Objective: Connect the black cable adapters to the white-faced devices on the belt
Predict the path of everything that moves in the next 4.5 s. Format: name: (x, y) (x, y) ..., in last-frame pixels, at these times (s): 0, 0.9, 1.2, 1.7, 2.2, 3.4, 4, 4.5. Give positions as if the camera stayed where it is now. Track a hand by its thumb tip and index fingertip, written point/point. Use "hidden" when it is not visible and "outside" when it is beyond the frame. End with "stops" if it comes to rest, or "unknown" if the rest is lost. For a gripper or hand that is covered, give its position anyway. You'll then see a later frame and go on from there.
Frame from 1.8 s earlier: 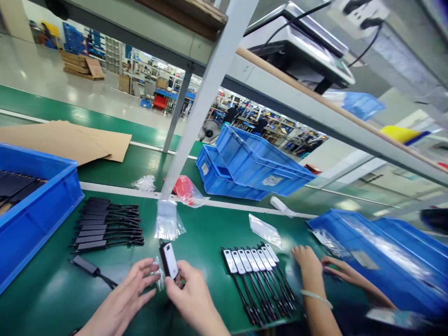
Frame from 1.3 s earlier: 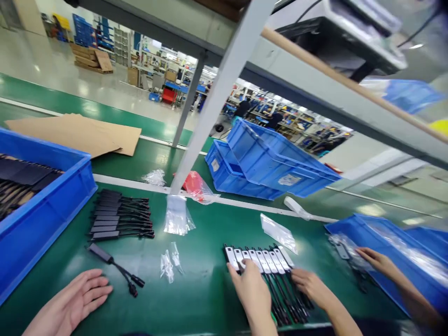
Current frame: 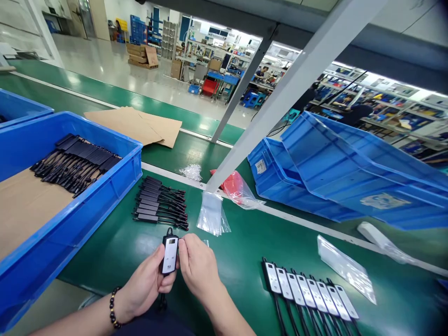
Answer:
white-faced device with black cables: (169, 255) (166, 251) (168, 249) (183, 253) (252, 262) (263, 271) stops
white-faced device with black cables: (146, 217) (146, 217) (146, 217) (146, 217) (146, 217) (170, 246) (178, 255) (179, 254)
left hand: (165, 246)/(175, 258) (163, 242)/(176, 251) (164, 242)/(177, 246) (175, 244)/(193, 247) (171, 244)/(178, 238) (162, 241)/(179, 247) (172, 249)/(178, 269) (172, 249)/(180, 271)
right hand: (183, 242)/(184, 251) (196, 247)/(204, 262) (203, 246)/(210, 249) (190, 277)/(190, 276) (255, 280)/(260, 297) (209, 256)/(207, 257) (192, 243)/(193, 252) (192, 245)/(198, 262)

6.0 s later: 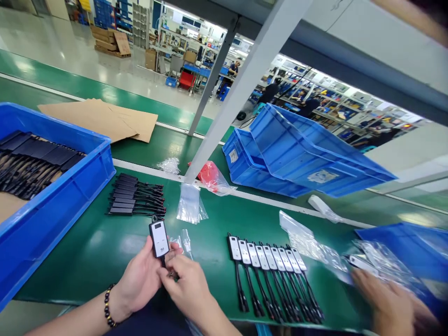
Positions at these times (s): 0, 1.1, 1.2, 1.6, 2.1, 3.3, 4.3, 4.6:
white-faced device with black cables: (160, 239) (223, 247) stops
white-faced device with black cables: (121, 211) (120, 220) (123, 222) (152, 248) (155, 250) (144, 236) (217, 241) (217, 240)
small green-handled tool: hidden hidden hidden hidden hidden hidden (264, 307) (249, 285)
left hand: (155, 239)/(173, 242) (116, 219)/(132, 218) (116, 224)/(136, 222) (145, 245)/(157, 259) (149, 248)/(157, 262) (140, 237)/(155, 239) (163, 245)/(173, 250) (139, 221)/(142, 213)
right hand: (166, 272)/(171, 276) (220, 260)/(231, 273) (212, 259)/(221, 266) (172, 239)/(173, 247) (167, 236)/(170, 246) (183, 240)/(191, 244) (218, 260)/(226, 270) (215, 248)/(220, 248)

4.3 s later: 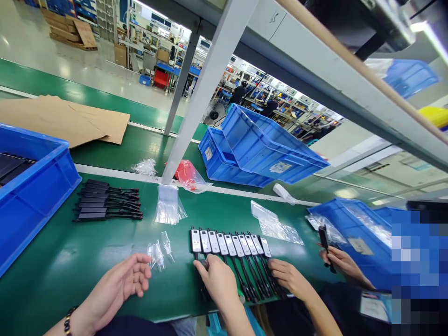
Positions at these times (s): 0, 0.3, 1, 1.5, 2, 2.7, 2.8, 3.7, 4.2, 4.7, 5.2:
white-faced device with black cables: (92, 216) (92, 216) (92, 216) (94, 238) (121, 264) (130, 265) (130, 265) (116, 255) (152, 241) (186, 241) (185, 242)
small green-handled tool: (241, 296) (227, 278) hidden hidden hidden hidden hidden (194, 265) (211, 280) (230, 296) hidden
left hand: (137, 257)/(149, 259) (108, 235)/(114, 225) (94, 225)/(108, 223) (109, 252)/(116, 242) (112, 252)/(135, 252) (122, 257)/(136, 266) (122, 258)/(136, 266) (109, 250)/(125, 250) (141, 240)/(162, 240) (110, 231)/(119, 225) (98, 216)/(107, 218)
right hand: (198, 260)/(206, 268) (194, 248)/(199, 248) (179, 256)/(190, 262) (174, 259)/(185, 264) (160, 249)/(158, 252) (141, 249)/(145, 257) (141, 248)/(145, 257) (158, 244)/(165, 245) (160, 288)/(164, 296) (194, 270)/(197, 277) (187, 264)/(195, 273)

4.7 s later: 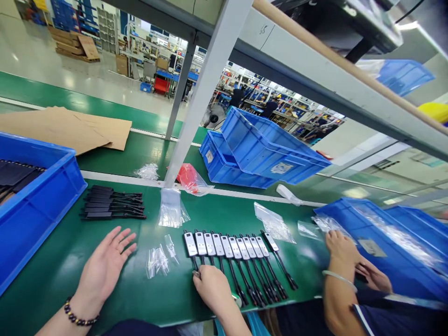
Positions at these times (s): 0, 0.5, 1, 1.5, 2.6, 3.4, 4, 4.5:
white-faced device with black cables: (98, 215) (98, 215) (108, 248) (140, 258) (141, 257) (129, 248) (147, 239) (179, 237)
left hand: (117, 234)/(125, 228) (105, 220)/(113, 222) (122, 254)/(129, 236) (134, 253)/(146, 277) (135, 255)/(145, 269) (125, 247)/(138, 263) (143, 240)/(156, 242) (174, 238)/(178, 239)
right hand: (199, 273)/(203, 281) (193, 268)/(200, 277) (186, 262)/(195, 268) (160, 247)/(161, 255) (159, 245)/(162, 257) (165, 249)/(171, 259) (169, 275)/(172, 276) (187, 280)/(193, 291)

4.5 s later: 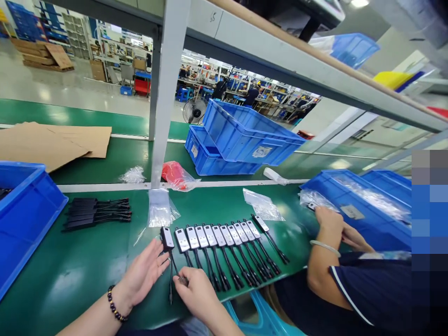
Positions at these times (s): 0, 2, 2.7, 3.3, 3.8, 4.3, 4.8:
white-faced device with black cables: (218, 236) (248, 232) (236, 242) stops
white-faced device with black cables: (209, 236) (238, 232) (229, 242) stops
white-faced device with black cables: (201, 237) (230, 235) (222, 244) stops
white-faced device with black cables: (192, 238) (221, 236) (213, 245) stops
white-faced device with black cables: (182, 240) (213, 238) (205, 246) stops
white-faced device with black cables: (167, 238) (206, 241) (195, 250) stops
white-faced device with black cables: (80, 224) hidden (73, 232) (84, 257) (113, 267) stops
left hand: (157, 240)/(165, 239) (204, 244)/(197, 234) (85, 260)/(91, 252) (60, 255)/(87, 247) (98, 264)/(115, 268) stops

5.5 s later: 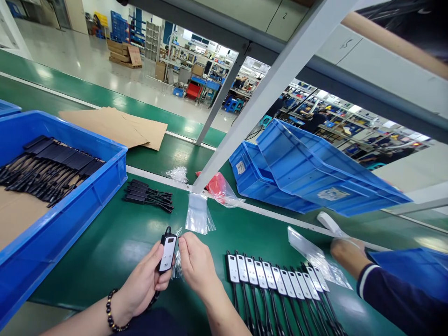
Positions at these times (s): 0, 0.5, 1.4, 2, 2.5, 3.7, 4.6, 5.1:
white-faced device with black cables: (168, 253) (168, 253) (160, 246) (214, 249) (223, 260) hidden (226, 262) (226, 262)
white-faced device with black cables: (135, 199) (135, 199) (135, 199) (135, 199) (135, 199) (170, 245) (176, 253) (144, 236)
left hand: (164, 247)/(171, 256) (164, 247)/(171, 256) (158, 241)/(166, 248) (209, 251)/(219, 258) (194, 263)/(198, 267) (165, 240)/(176, 257) (173, 249)/(179, 264) (144, 236)/(156, 239)
right hand: (181, 241)/(182, 250) (181, 241)/(182, 251) (187, 251)/(193, 254) (212, 294)/(216, 306) (230, 292)/(236, 305) (199, 249)/(195, 254) (191, 241)/(195, 257) (189, 247)/(192, 255)

